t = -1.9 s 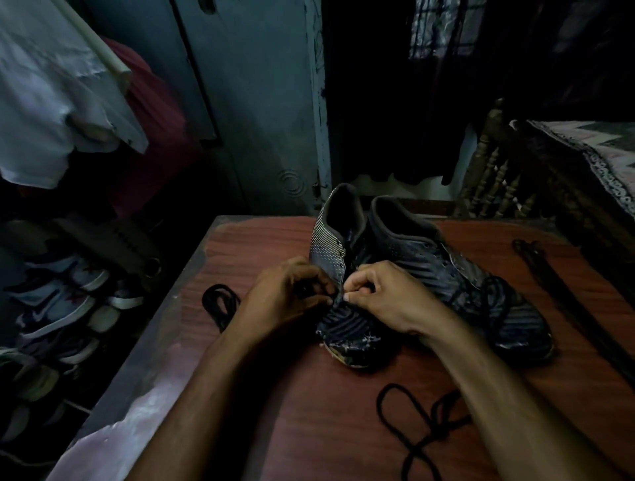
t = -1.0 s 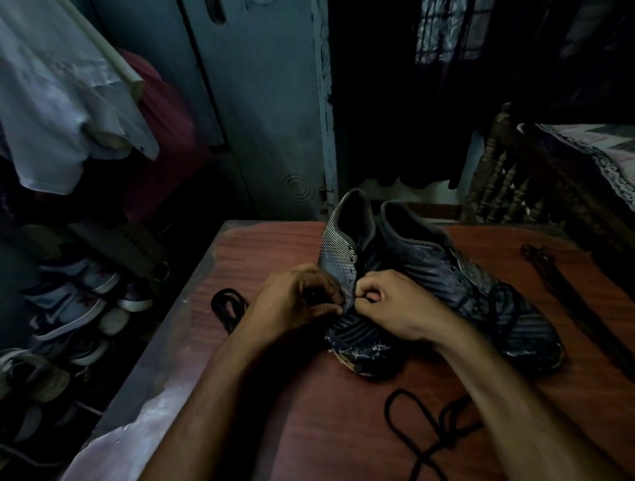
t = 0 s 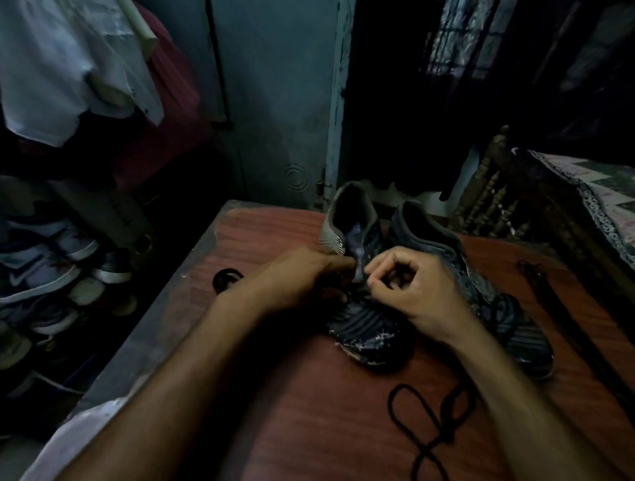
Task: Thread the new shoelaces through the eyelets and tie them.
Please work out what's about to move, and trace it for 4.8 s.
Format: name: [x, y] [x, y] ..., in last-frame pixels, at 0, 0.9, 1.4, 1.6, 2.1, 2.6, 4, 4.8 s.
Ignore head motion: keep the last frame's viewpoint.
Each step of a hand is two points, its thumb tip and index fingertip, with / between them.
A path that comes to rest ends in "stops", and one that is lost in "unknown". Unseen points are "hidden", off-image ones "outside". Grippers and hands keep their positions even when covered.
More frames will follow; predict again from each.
dark striped shoe with frayed toe: [361, 280] [354, 289] [353, 288] [353, 286] [350, 285] [339, 275] [339, 280] [351, 268]
long loose black shoelace: [437, 424] [433, 423] [435, 424] [436, 420] [436, 409] [409, 391] [418, 393] [428, 421]
left hand: [342, 297]/[340, 279] [334, 291]/[335, 269] [336, 290]/[337, 267] [334, 289]/[336, 265] [335, 276]/[329, 259] [313, 272]/[322, 256] [312, 283]/[313, 268] [342, 287]/[322, 293]
right hand: [368, 285]/[373, 285] [350, 288]/[343, 291] [348, 288]/[341, 291] [347, 289]/[339, 291] [343, 281]/[347, 292] [333, 276]/[349, 274] [329, 282]/[324, 282] [328, 286]/[336, 292]

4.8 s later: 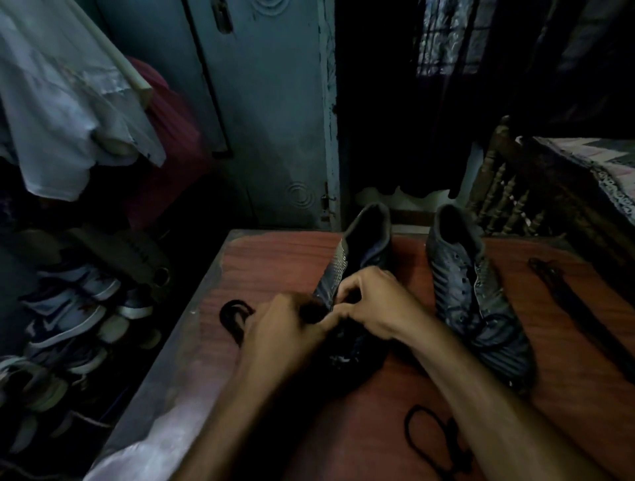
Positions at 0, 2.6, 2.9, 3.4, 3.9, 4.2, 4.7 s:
dark striped shoe with frayed toe: [353, 288] [332, 316] [330, 315] [328, 316] [328, 317] [340, 323] [340, 323]
long loose black shoelace: [446, 441] [441, 423] [440, 421] [441, 422] [441, 425] [440, 447] outside
right hand: [333, 307]/[341, 313] [321, 321]/[319, 323] [318, 318]/[318, 318] [322, 322]/[320, 325] [318, 317]/[321, 316] [363, 325]/[359, 299] [396, 373]/[394, 367]

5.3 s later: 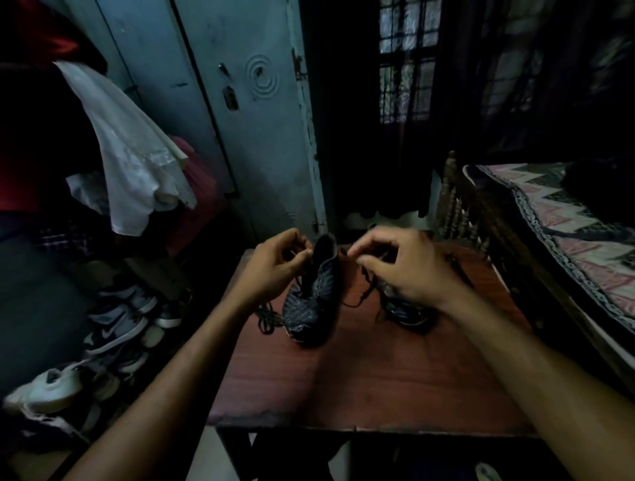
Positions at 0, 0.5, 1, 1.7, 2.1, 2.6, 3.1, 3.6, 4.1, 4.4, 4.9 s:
long loose black shoelace: [364, 293] [360, 326] [367, 339] [346, 327] [376, 340] [369, 338] [368, 338] [365, 340] [351, 324] [344, 283] [369, 326]
left hand: [310, 251]/[310, 254] [321, 253]/[322, 254] [340, 280]/[344, 279] [333, 302]/[334, 306] [321, 276]/[324, 279] [311, 278]/[314, 283] [309, 286]/[313, 285] [308, 287]/[313, 288] [318, 314]/[306, 276] [304, 293]/[311, 261] [342, 223]/[346, 214]
right hand: [359, 259]/[352, 256] [372, 252]/[368, 254] [403, 349]/[403, 347] [360, 338]/[360, 336] [324, 281]/[329, 268] [320, 287]/[314, 262] [322, 279]/[312, 265] [308, 286]/[305, 280] [297, 191]/[303, 191] [295, 143]/[301, 148] [358, 220]/[358, 215]

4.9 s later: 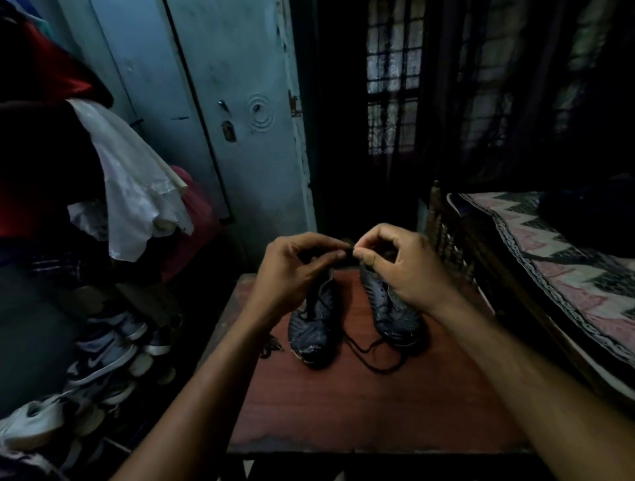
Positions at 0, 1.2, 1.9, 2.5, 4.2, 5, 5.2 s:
dark striped shoe with frayed toe: [316, 317] [331, 296] [330, 315] [326, 298] [326, 308] stops
long loose black shoelace: [367, 350] [377, 348] [356, 294] [373, 247] [366, 309] [348, 305] [353, 330]
left hand: [342, 255]/[345, 247] [370, 331]/[355, 338] [353, 337]/[346, 332] [343, 314]/[352, 284] [333, 314]/[326, 320] [333, 327]/[331, 327] [336, 329]/[337, 321]
right hand: [355, 252]/[356, 247] [362, 276]/[345, 263] [364, 263]/[372, 289] [410, 193]/[386, 199] [371, 300]/[382, 317] [349, 292]/[375, 301] [356, 322]/[385, 329]

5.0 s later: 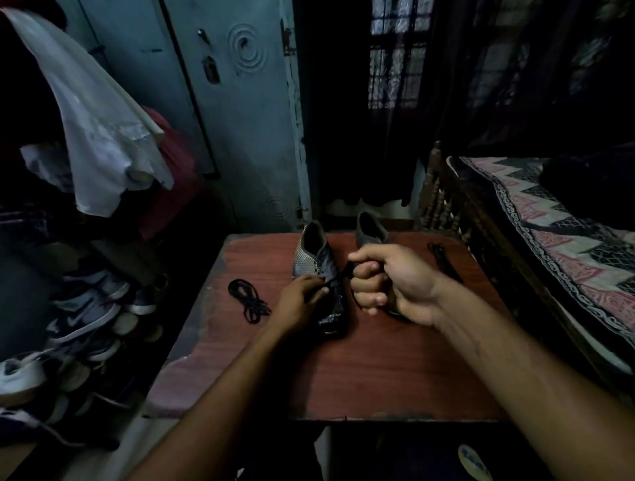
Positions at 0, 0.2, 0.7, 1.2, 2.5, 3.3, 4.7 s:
long loose black shoelace: [347, 272] [352, 299] [331, 255] [336, 274] [323, 249] [350, 269] [365, 319]
small coiled black shoelace: [249, 300] [249, 300] [249, 300] [235, 295] [228, 304] stops
left hand: [325, 292]/[322, 291] [328, 294]/[330, 285] [320, 298]/[325, 287] [260, 319]/[260, 317] [310, 288]/[306, 294] [309, 264]/[309, 265] [242, 245]/[258, 248]
right hand: [348, 258]/[379, 268] [354, 291]/[388, 300] [334, 230]/[362, 248] [346, 247]/[368, 266] [327, 201]/[335, 228] [360, 272]/[355, 269] [315, 265]/[311, 269]

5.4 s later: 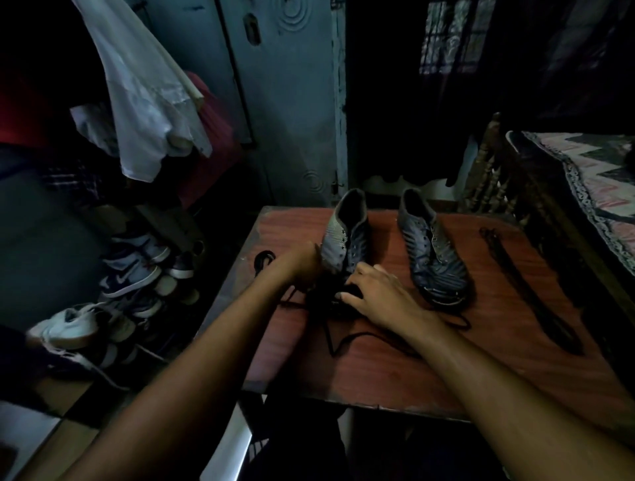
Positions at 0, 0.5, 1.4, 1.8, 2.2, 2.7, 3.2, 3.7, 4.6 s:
long loose black shoelace: [362, 337] [326, 301] [415, 305] [426, 315] [406, 295] [374, 332] [406, 337] [397, 336] [370, 329]
left hand: [327, 272]/[319, 277] [305, 216]/[300, 236] [379, 174]/[385, 177] [369, 199]/[372, 175] [301, 233]/[309, 232] [326, 266]/[337, 258] [358, 264]/[358, 260] [356, 250]/[358, 258] [353, 325]/[353, 313]
right hand: [337, 293]/[346, 284] [337, 285]/[348, 282] [447, 193]/[428, 181] [370, 202]/[372, 219] [407, 244]/[416, 272] [371, 277]/[366, 267] [401, 238]/[395, 240] [464, 232]/[472, 253] [431, 288]/[444, 307]

